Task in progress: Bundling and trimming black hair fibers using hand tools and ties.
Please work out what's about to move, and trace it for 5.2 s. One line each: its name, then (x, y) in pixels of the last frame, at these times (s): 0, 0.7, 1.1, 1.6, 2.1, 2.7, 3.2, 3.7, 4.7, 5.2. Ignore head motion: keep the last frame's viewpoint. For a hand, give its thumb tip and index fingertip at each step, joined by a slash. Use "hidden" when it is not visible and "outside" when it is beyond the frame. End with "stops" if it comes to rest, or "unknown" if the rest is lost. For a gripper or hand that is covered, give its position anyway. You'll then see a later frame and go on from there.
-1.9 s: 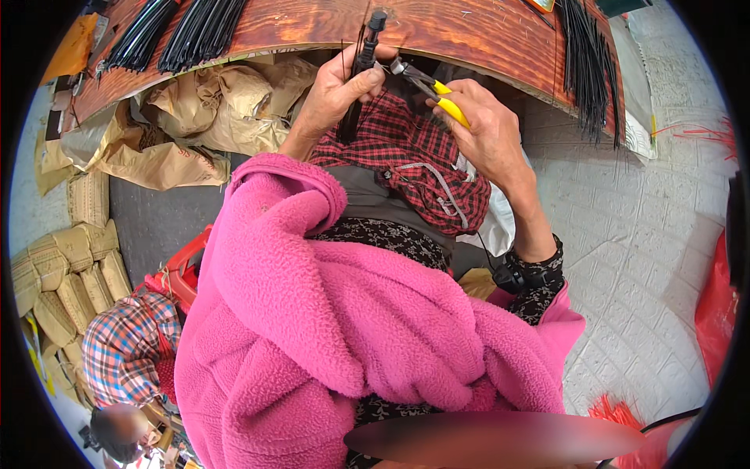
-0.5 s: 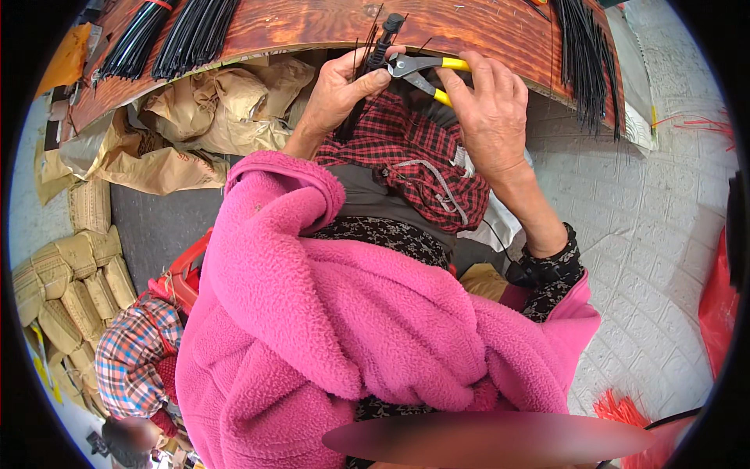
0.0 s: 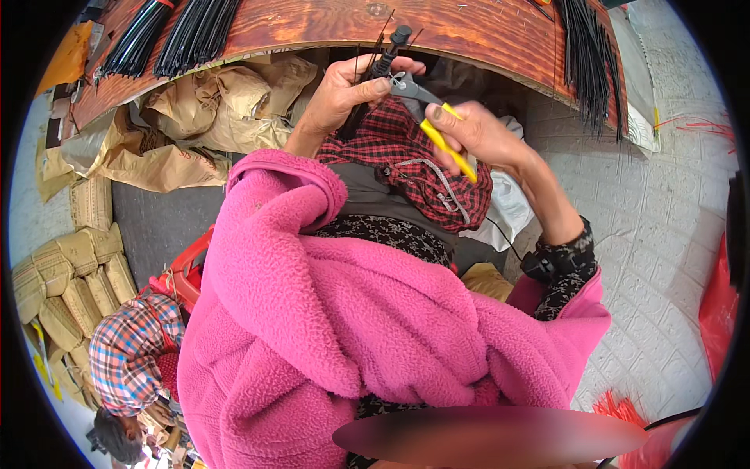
yellow-handled cutting pliers: (437, 121) (432, 115) (428, 114) (422, 102) (428, 98) (420, 102) (417, 104) (440, 95) (420, 98) (428, 94)
black umbrella rib assembly with hub: (374, 79) (366, 73) (364, 73) (360, 72) (363, 72) (361, 73) (360, 73) (369, 77) (357, 70) (359, 70)
left hand: (391, 84)/(407, 66) (377, 75)/(394, 60) (376, 72)/(393, 54) (373, 72)/(390, 56) (379, 75)/(393, 57) (374, 73)/(387, 56) (373, 73)/(388, 56) (376, 73)/(398, 59) (352, 54)/(387, 48) (362, 58)/(388, 52)
right hand: (429, 130)/(442, 135) (432, 130)/(431, 135) (431, 146)/(430, 136) (429, 128)/(425, 104) (445, 115)/(431, 85) (423, 113)/(422, 96) (417, 113)/(420, 106) (441, 109)/(447, 106) (419, 105)/(412, 113) (424, 102)/(421, 108)

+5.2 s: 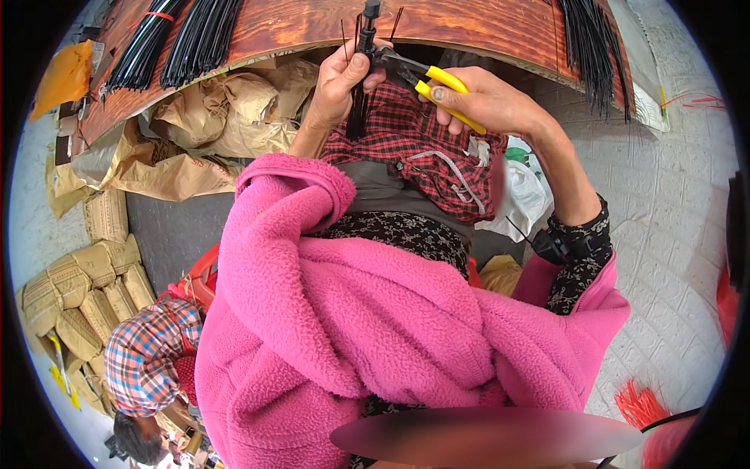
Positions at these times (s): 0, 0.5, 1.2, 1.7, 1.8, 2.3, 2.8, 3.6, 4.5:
yellow-handled cutting pliers: (431, 86) (425, 92) (422, 103) (438, 83) (441, 81) (439, 81) (402, 81) (392, 74) (396, 62)
black umbrella rib assembly with hub: (361, 67) (359, 68) (360, 68) (363, 66) (367, 68) (368, 70) (345, 66) (338, 62) (347, 58)
left hand: (363, 55)/(388, 47) (358, 53)/(385, 45) (353, 57)/(379, 47) (368, 59)/(386, 48) (373, 61)/(389, 52) (376, 64)/(391, 52) (326, 38)/(364, 30) (318, 40)/(351, 29) (347, 42)/(359, 34)
right hand: (428, 94)/(426, 100) (420, 99)/(419, 117) (419, 101)/(413, 129) (442, 98)/(436, 101) (446, 97)/(440, 101) (438, 97)/(439, 100) (393, 87)/(389, 100) (386, 83)/(383, 94) (399, 76)/(408, 79)

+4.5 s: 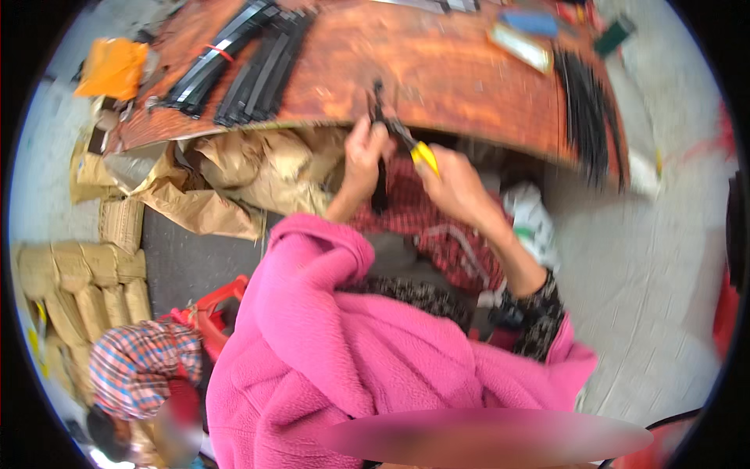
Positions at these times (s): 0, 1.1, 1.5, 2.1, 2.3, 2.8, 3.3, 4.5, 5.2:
yellow-handled cutting pliers: (418, 150) (518, 102) stops
black umbrella rib assembly with hub: (379, 143) (378, 86) (306, 71) stops
handful of thin black ribs: hidden hidden hidden (588, 143) (587, 129) (583, 118) (594, 125) (605, 125) (618, 126)
left hand: (379, 128)/(389, 120) (307, 55)/(279, 35) (312, 95)/(303, 70) (441, 105)/(443, 85) (446, 105)/(449, 86) (505, 101)/(513, 83) (574, 140)/(573, 108) (578, 151)/(583, 111) (576, 143)/(584, 111)
right hand: (420, 163)/(427, 166) (359, 98)/(367, 108) (404, 68)/(398, 62) (584, 108)/(591, 114) (580, 100)/(589, 104) (585, 93)/(583, 103) (590, 88)/(584, 98) (595, 95)/(592, 103) (617, 91)/(608, 97)

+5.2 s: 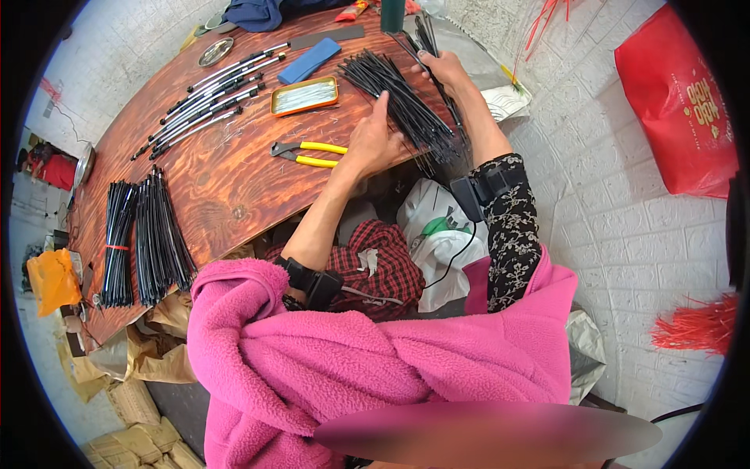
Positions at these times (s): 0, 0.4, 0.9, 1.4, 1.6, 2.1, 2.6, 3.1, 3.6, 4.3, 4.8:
handful of thin black ribs: (442, 80) (453, 26) (289, 149) (242, 170) (251, 179) (299, 261) (321, 269) (319, 253) (304, 258) stops
single thin black rib: hidden hidden hidden hidden hidden hidden hidden hidden (285, 245) (303, 242) (309, 248)
left hand: (399, 136)/(391, 101) (394, 139)/(407, 108) (291, 199)/(292, 183) (223, 243)/(219, 230) (247, 250)/(250, 236) (300, 275)/(316, 262) (334, 278)/(334, 264) (284, 311)/(282, 300) (308, 256)/(317, 242) (294, 240)/(302, 231) (302, 241)/(309, 233)
right hand: (419, 50)/(416, 63) (440, 16)/(456, 23) (238, 12)/(278, 55) (199, 140)/(213, 147) (217, 169)/(234, 177) (303, 271)/(325, 290) (334, 278)/(326, 291) (333, 268)/(333, 279) (310, 278)/(314, 288) (330, 249)/(335, 252) (328, 251)/(331, 256)

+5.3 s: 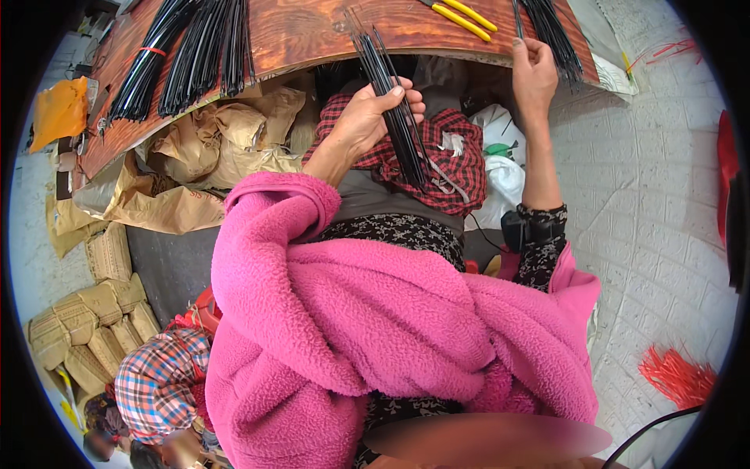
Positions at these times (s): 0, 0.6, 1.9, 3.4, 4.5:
handful of thin black ribs: (391, 103) outside (409, 62) (371, 63) (400, 81)
left hand: (401, 88)/(410, 84) outside (385, 43)/(418, 42) (352, 12)/(368, 2) (383, 42)/(390, 37)
right hand: (517, 43)/(522, 44) (526, 41)/(530, 31) (449, 104)/(421, 123) (408, 169)/(402, 180) (404, 65)/(404, 72)

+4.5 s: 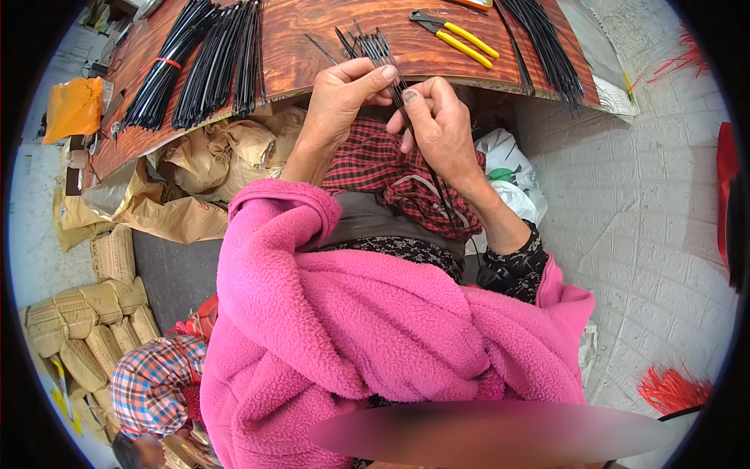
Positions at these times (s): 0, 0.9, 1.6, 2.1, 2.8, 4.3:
handful of thin black ribs: (404, 108) (393, 110) (423, 94) (423, 90) (422, 84) (410, 110)
left hand: (390, 70)/(397, 64) (366, 72)/(372, 71) (418, 126)/(424, 131) (468, 389)/(553, 416) (536, 419)/(653, 409) (396, 88)/(398, 88)

